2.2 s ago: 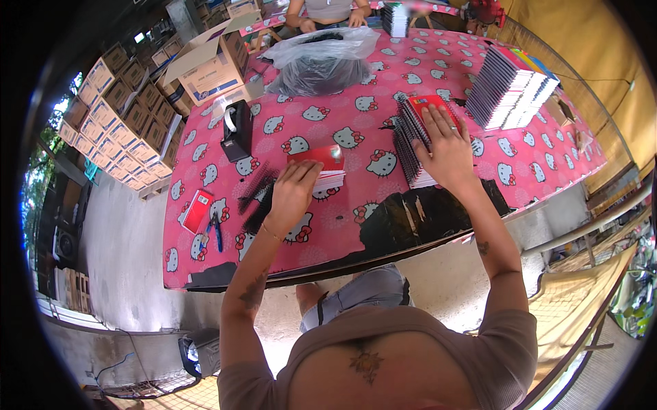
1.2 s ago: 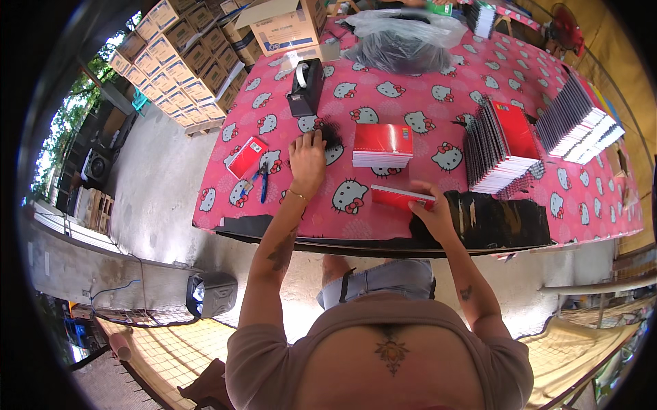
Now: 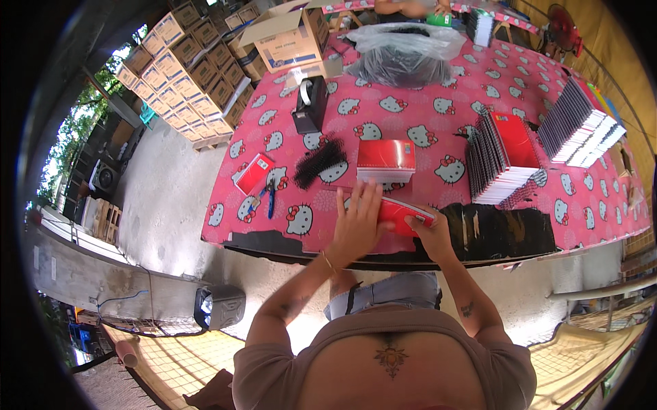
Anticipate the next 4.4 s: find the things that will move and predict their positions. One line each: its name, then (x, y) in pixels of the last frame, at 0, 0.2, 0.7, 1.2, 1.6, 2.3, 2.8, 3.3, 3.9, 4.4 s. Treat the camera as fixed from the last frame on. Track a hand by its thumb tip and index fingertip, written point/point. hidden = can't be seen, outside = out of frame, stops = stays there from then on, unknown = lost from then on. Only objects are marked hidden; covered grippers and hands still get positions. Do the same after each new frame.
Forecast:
red notebook: (398, 215) (399, 218) (399, 221) (398, 217) (399, 213) (396, 222) (398, 221) (409, 224) (517, 139) (516, 138)
black spiral binding coil: (351, 195) (357, 194) (363, 198) (368, 195) (363, 193) (387, 212) (398, 211) (410, 211) (499, 138) (499, 137)
left hand: (390, 223)/(379, 190) (392, 219)/(373, 184) (398, 222)/(385, 182) (404, 230)/(390, 188) (410, 227)/(394, 184) (415, 246)/(407, 204) (407, 218)/(406, 211) (409, 217)/(415, 207) (494, 143)/(510, 142) (378, 172)/(383, 159)
right hand: (407, 220)/(406, 210) (406, 219)/(404, 209) (402, 219)/(398, 210) (402, 218)/(399, 208) (401, 218)/(396, 206) (399, 224)/(395, 209) (425, 219)/(422, 211) (429, 218)/(435, 209) (521, 170)/(535, 149) (488, 214)/(494, 198)

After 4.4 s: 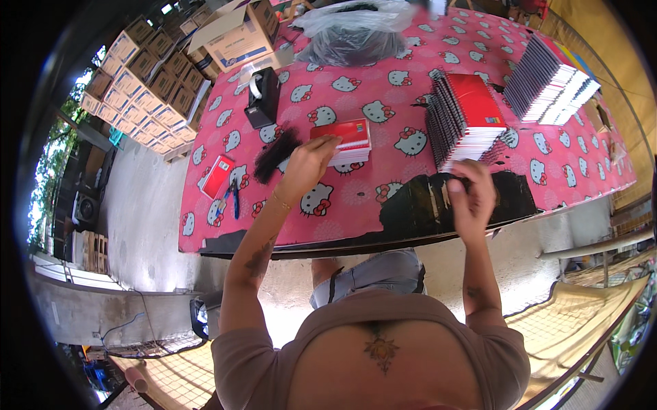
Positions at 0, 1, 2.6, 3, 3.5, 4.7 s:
red notebook: (341, 134) (368, 199) (377, 200) (375, 201) (376, 202) (367, 201)
black spiral binding coil: hidden (311, 188) (345, 179) (345, 178) (361, 186) (366, 195)
left hand: (334, 155)/(337, 141) (316, 187)/(317, 179) (365, 218)/(344, 182) (369, 215)/(347, 176) (381, 238)/(366, 195) (377, 214)/(373, 188)
right hand: (452, 183)/(457, 165) (376, 204)/(372, 192) (380, 203)/(377, 192) (378, 200)/(374, 188) (379, 200)/(374, 191) (371, 208)/(367, 199)

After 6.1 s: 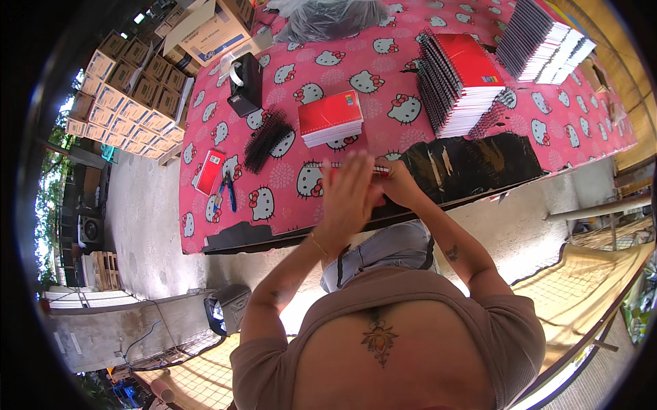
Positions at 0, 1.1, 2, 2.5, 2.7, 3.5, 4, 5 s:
red notebook: (356, 180) (370, 158) (476, 60) (467, 56) stops
red notebook: (330, 112) (330, 112) (330, 112) (329, 110) (331, 113) (368, 170) (363, 170) (363, 174)
black spiral binding coil: (356, 168) (365, 147) (455, 60) (447, 58) stops
black spiral binding coil: hidden hidden hidden hidden hidden (272, 138) (307, 175) (320, 164)
left hand: (382, 191)/(369, 159) (367, 163)/(362, 145) (464, 51)/(436, 44) (345, 120)/(338, 103) (336, 129)/(332, 115) (288, 141)/(282, 139) (317, 184)/(316, 172) (355, 183)/(324, 147)
right hand: (365, 180)/(362, 166) (397, 154)/(402, 137) (495, 52)/(486, 38) (558, 72)/(541, 57) (551, 105)/(541, 84) (376, 170)/(376, 156) (371, 173)/(365, 162) (372, 170)/(368, 160)

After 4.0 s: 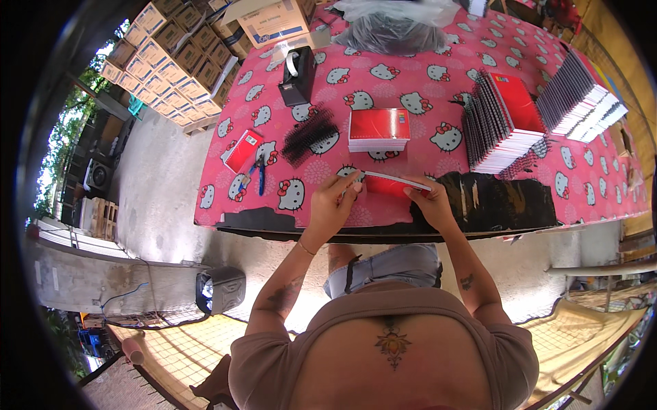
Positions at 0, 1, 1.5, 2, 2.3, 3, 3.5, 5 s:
red notebook: (396, 186) (398, 190) (405, 190) (405, 183) (400, 185) (406, 187) (407, 196) (519, 102)
black spiral binding coil: (346, 177) (361, 170) (386, 170) (405, 169) (400, 173) (404, 180) (407, 185) (502, 100)
left hand: (354, 188)/(356, 176) (390, 196)/(370, 155) (400, 211)/(390, 170) (419, 237)/(415, 191) (422, 228)/(418, 185) (418, 193)/(420, 179) (414, 195)/(414, 185) (371, 151)/(382, 135)
right hand: (406, 189)/(402, 178) (409, 187)/(407, 177) (412, 185)/(409, 172) (412, 185)/(412, 166) (412, 188)/(410, 169) (432, 194)/(429, 181) (429, 198)/(432, 192) (437, 180)/(450, 150)

